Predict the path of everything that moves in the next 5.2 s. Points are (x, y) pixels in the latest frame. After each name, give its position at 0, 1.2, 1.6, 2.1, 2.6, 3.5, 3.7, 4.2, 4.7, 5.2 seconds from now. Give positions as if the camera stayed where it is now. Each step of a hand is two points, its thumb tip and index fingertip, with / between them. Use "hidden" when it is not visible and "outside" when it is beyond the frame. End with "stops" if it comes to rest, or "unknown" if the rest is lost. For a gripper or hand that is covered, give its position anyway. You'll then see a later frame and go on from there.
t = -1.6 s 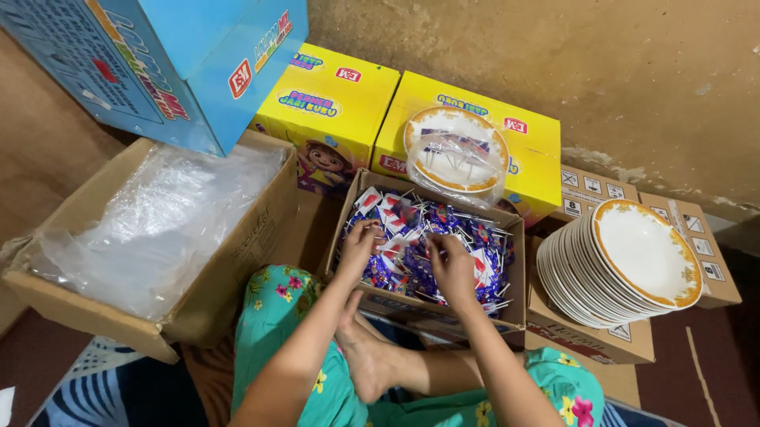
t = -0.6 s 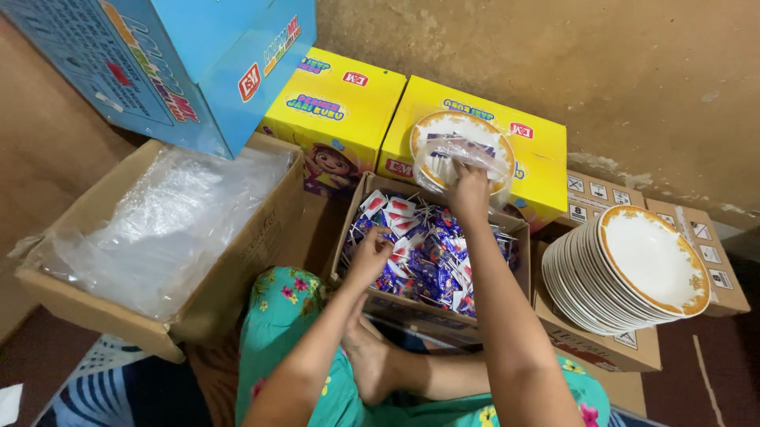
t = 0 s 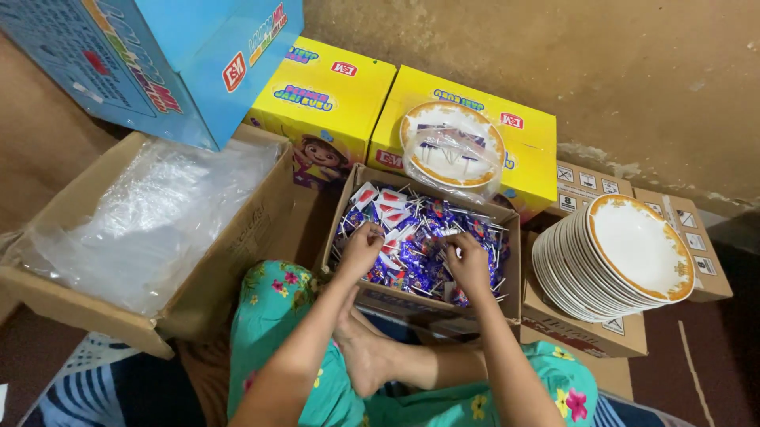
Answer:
purple wrapped lollipop: hidden (406, 249) (430, 236) (462, 160) hidden hidden hidden hidden hidden hidden
purple wrapped lollipop: hidden hidden hidden hidden hidden hidden hidden (411, 242) (445, 166) (431, 119)
left hand: (383, 240)/(384, 234) (395, 241)/(393, 240) (387, 239)/(381, 237) (391, 242)/(381, 236) (392, 239)/(382, 237) (383, 231)/(376, 227) (380, 232)/(375, 230) (384, 235)/(378, 229) (373, 221)/(377, 219) (375, 223)/(377, 221)
right hand: (448, 247)/(442, 243) (411, 258)/(415, 254) (438, 250)/(439, 247) (464, 180)/(462, 176) (469, 163)/(464, 160) (411, 251)/(408, 240) (405, 259)/(406, 251) (407, 263)/(409, 257) (446, 201)/(452, 193) (449, 159)/(448, 156)

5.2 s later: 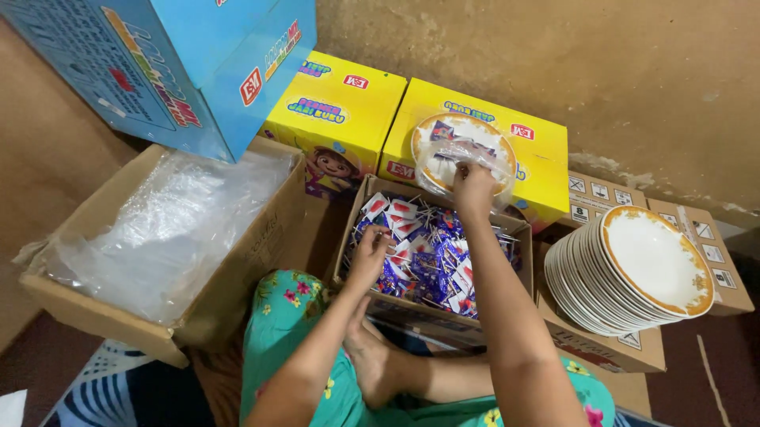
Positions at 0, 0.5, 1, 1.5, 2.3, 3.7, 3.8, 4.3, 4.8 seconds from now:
purple wrapped lollipop: hidden hidden hidden hidden hidden (496, 272) (494, 268) (478, 272) (481, 269)
left hand: (387, 235)/(388, 232) (389, 240)/(390, 234) (391, 243)/(392, 236) (395, 247)/(397, 241) (399, 251)/(401, 246) (411, 251)/(407, 248) stops
right hand: (459, 170)/(459, 168) (450, 179)/(450, 168) (441, 170)/(451, 169) (462, 225)/(455, 216) (479, 294)/(493, 273) (509, 282)/(512, 274) (502, 276)/(506, 269) (492, 278)/(498, 277) (497, 275)/(501, 272)

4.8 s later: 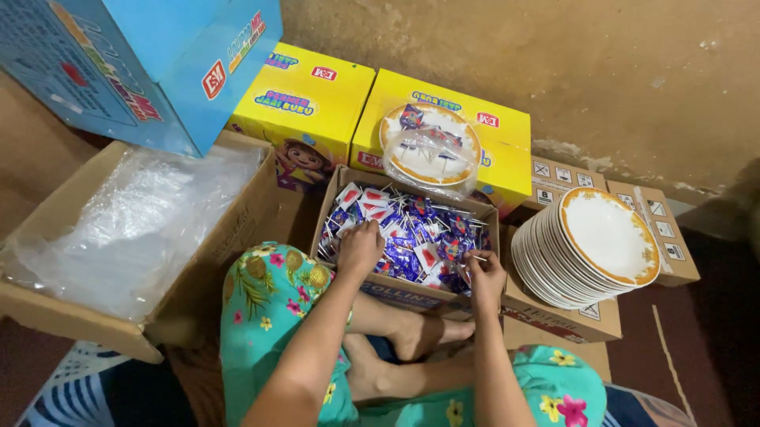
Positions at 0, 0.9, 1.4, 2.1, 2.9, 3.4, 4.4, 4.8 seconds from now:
purple wrapped lollipop: (451, 250) (443, 167) (449, 153) stops
left hand: (379, 236)/(376, 234) (358, 231)/(360, 221) (358, 244)/(360, 235) (360, 243)/(360, 236) (357, 235)/(359, 221) (359, 230)/(352, 227) (351, 236)/(346, 216) (360, 245)/(364, 234)
right hand: (466, 255)/(470, 252) (457, 183)/(460, 183) (452, 160)/(458, 164) (451, 191)/(454, 179) (438, 250)/(437, 248) (442, 257)/(440, 250) (457, 251)/(460, 239) (452, 247)/(463, 218)

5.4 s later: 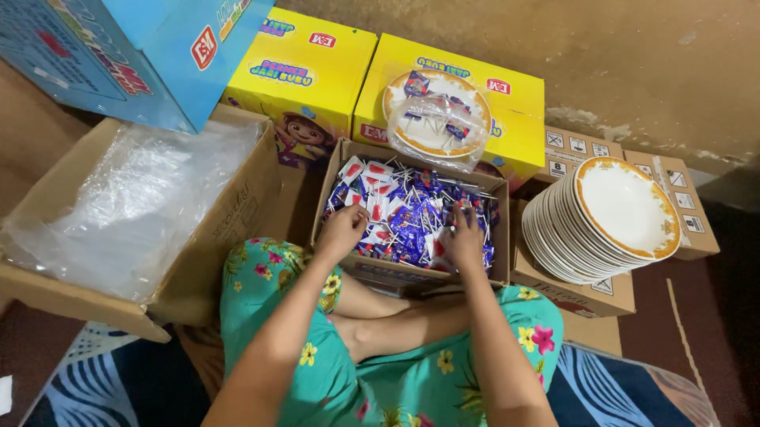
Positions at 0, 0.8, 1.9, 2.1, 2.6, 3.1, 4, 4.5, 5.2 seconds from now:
purple wrapped lollipop: hidden hidden (453, 224) (443, 199) (415, 129) (418, 120) stops
purple wrapped lollipop: hidden hidden hidden hidden hidden hidden hidden (401, 167) (420, 136)
left hand: (366, 221)/(370, 217) (354, 209)/(359, 195) (365, 207)/(363, 199) (361, 213)/(366, 205) (352, 209)/(353, 213) (351, 202)/(355, 202) (351, 205)/(361, 212) (387, 178)/(390, 174) (417, 150)/(417, 139)
right hand: (447, 232)/(456, 204) (455, 226)/(460, 229) (458, 240)/(460, 229) (456, 222)/(459, 217) (426, 145)/(424, 142) (430, 153)/(421, 138) (472, 229)/(476, 216) (469, 227)/(476, 225) (464, 233)/(474, 229)

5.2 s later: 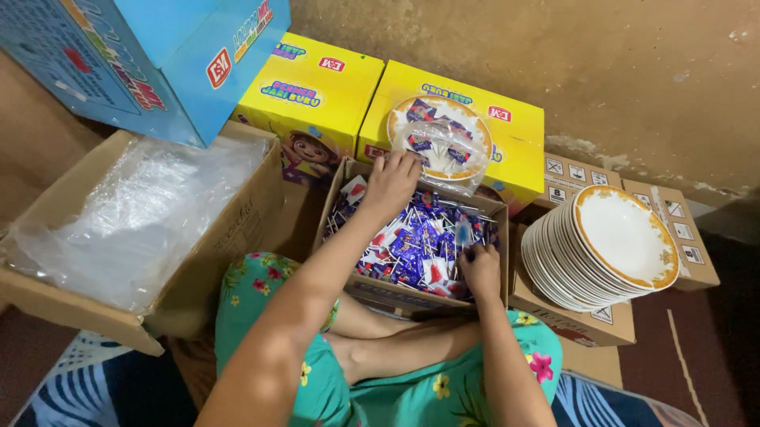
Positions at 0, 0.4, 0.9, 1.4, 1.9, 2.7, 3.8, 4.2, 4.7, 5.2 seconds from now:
purple wrapped lollipop: (420, 159) (418, 155) (413, 146) stops
blue lollipop in purple wrapper: (463, 234) (462, 235) (464, 226) (470, 216) (434, 150) stops
left hand: (417, 172)/(418, 162) (435, 194)/(438, 172) (442, 185)/(429, 163) (384, 224)/(384, 204) (363, 238)/(360, 217) (362, 240)/(361, 228) (359, 239)/(357, 218) (363, 241)/(365, 233) (410, 260)/(435, 249) (382, 256)/(391, 248)
right hand: (462, 255)/(472, 250) (464, 254)/(471, 251) (473, 245)/(476, 246) (480, 242)/(481, 236) (449, 177)/(445, 170) (451, 207)/(449, 195) (455, 234)/(455, 225) (417, 262)/(434, 214) (444, 260)/(439, 239) (440, 262)/(442, 253)

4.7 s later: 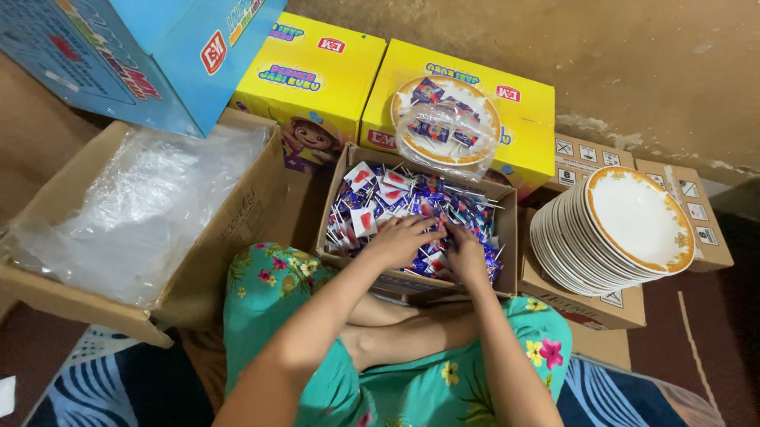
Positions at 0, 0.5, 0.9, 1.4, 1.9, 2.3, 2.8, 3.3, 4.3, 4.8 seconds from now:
purple wrapped lollipop: hidden hidden (441, 234) (445, 224) (436, 152) (421, 131) stops
purple wrapped lollipop: hidden hidden hidden hidden hidden hidden hidden (436, 239) (437, 166) (452, 135)
left hand: (413, 247)/(439, 235) (385, 244)/(395, 235) (375, 235)/(373, 219) (357, 225)/(371, 198) (355, 221)/(363, 194) (355, 222)/(364, 197) (358, 221)/(356, 196) (356, 218)/(360, 207) stops
right hand: (449, 246)/(444, 224) (445, 248)/(447, 239) (443, 247)/(442, 230) (456, 236)/(458, 234) (453, 176)/(458, 177) (437, 147)/(438, 144) (438, 179)/(432, 166) (447, 248)/(449, 241) (455, 193)/(457, 192) (450, 154)/(444, 150)

